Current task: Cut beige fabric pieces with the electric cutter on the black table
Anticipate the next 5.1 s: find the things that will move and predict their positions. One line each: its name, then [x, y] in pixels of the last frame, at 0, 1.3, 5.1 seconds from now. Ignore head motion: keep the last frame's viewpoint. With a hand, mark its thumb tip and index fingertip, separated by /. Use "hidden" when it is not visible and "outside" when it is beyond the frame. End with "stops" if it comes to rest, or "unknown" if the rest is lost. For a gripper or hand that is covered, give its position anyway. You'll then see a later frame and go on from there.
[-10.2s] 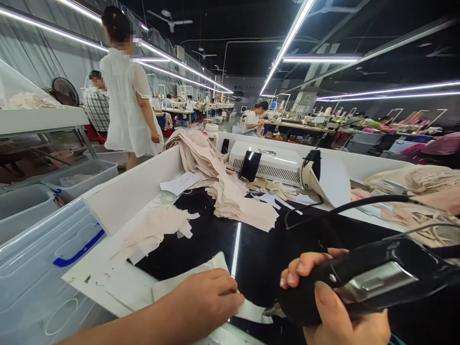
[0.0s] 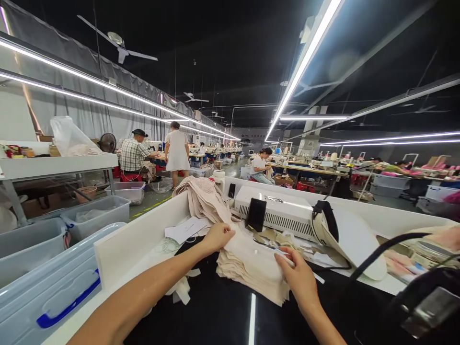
beige fabric piece: [253, 255] [253, 266] hidden
beige fabric piece: hidden [164, 280] outside
left hand: [239, 234]/[236, 232] [175, 261]/[174, 253] outside/[246, 339]

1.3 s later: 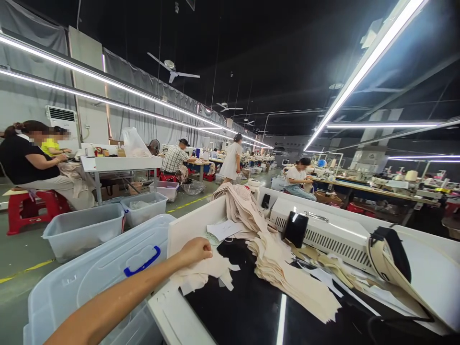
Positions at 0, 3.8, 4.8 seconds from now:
beige fabric piece: [205, 266] outside [270, 343]
left hand: [214, 253]/[212, 247] outside/[284, 337] outside

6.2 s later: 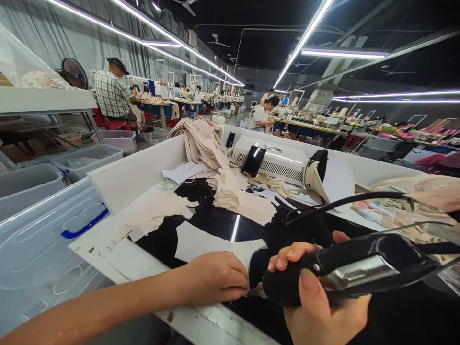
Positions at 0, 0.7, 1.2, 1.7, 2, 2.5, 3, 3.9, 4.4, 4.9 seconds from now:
black electric cutter: [349, 271] [348, 271] [349, 271] [343, 265] [342, 267] [336, 265] [333, 274] [352, 249] stops
beige fabric piece: [219, 250] [217, 250] [217, 250] [216, 250] [216, 250] [216, 251] [218, 252] [202, 265] stops
left hand: [248, 293]/[248, 298] [242, 297]/[245, 290] [241, 298]/[244, 290] [241, 295]/[243, 292] [242, 295]/[243, 290] [241, 296]/[243, 291] [234, 297]/[242, 291] [257, 295]/[266, 285] [253, 291]/[264, 283] [254, 290]/[263, 281]
right hand: [299, 260]/[340, 234] [298, 258]/[338, 235] [298, 258]/[337, 236] [296, 253]/[336, 233] [293, 255]/[334, 234] [290, 252]/[331, 234] [289, 262]/[328, 241] [317, 237]/[341, 242] [316, 238]/[339, 240] [315, 236]/[337, 240]

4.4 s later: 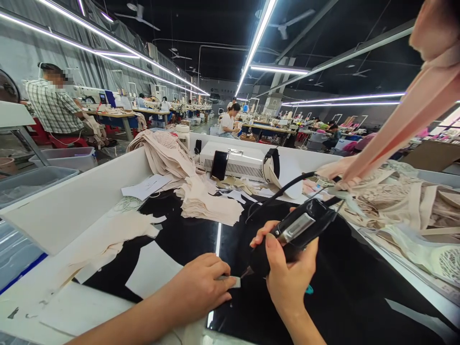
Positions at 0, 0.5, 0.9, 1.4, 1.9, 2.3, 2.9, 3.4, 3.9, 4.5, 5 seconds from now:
black electric cutter: [293, 233] [292, 233] [294, 241] [301, 246] [302, 240] [280, 235] [290, 238] [286, 246] [297, 247] [303, 263] [307, 277]
beige fabric piece: [174, 286] [175, 286] [174, 288] [190, 300] [191, 302] [191, 301] [190, 302] [190, 303] [190, 303] [191, 282] [189, 284]
left hand: [229, 298]/[237, 285] [230, 297]/[237, 284] [231, 297]/[238, 283] [214, 293]/[224, 292] [216, 295]/[223, 291] [216, 298]/[224, 292] [215, 295]/[223, 292] [216, 294]/[224, 291] [216, 293]/[223, 292] [204, 285]/[220, 281] [205, 291]/[213, 298]
right hand: [265, 231]/[282, 228] [264, 230]/[280, 229] [266, 235]/[283, 233] [271, 240]/[289, 235] [271, 235]/[298, 218] [255, 230]/[274, 220] [264, 232]/[286, 218] [259, 241]/[286, 219] [269, 241]/[297, 218] [270, 253]/[297, 241] [268, 265]/[301, 250]

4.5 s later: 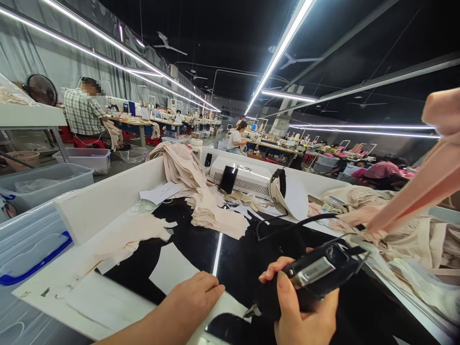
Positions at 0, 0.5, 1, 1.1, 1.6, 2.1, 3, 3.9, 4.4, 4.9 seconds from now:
black electric cutter: [308, 278] [311, 291] [312, 293] [313, 293] [314, 295] [310, 285] [313, 290] [315, 293] [315, 295] [301, 272]
beige fabric piece: [195, 289] [194, 292] [194, 292] [194, 293] [194, 295] [196, 295] [196, 294] [193, 298] stops
left hand: [208, 294]/[224, 292] [209, 301]/[216, 309] [213, 322]/[215, 310] [211, 322]/[214, 314] outside/[233, 317] outside/[233, 319] [214, 323]/[220, 304] outside/[228, 317] outside/[231, 325] outside/[231, 323]
right hand: [277, 266]/[302, 258] [275, 276]/[306, 266] [275, 280]/[311, 267] [274, 279]/[310, 267] [274, 281]/[310, 267] [273, 270]/[306, 258] [270, 276]/[306, 262] [270, 280]/[307, 265] [273, 278]/[312, 261] [264, 262]/[300, 245]

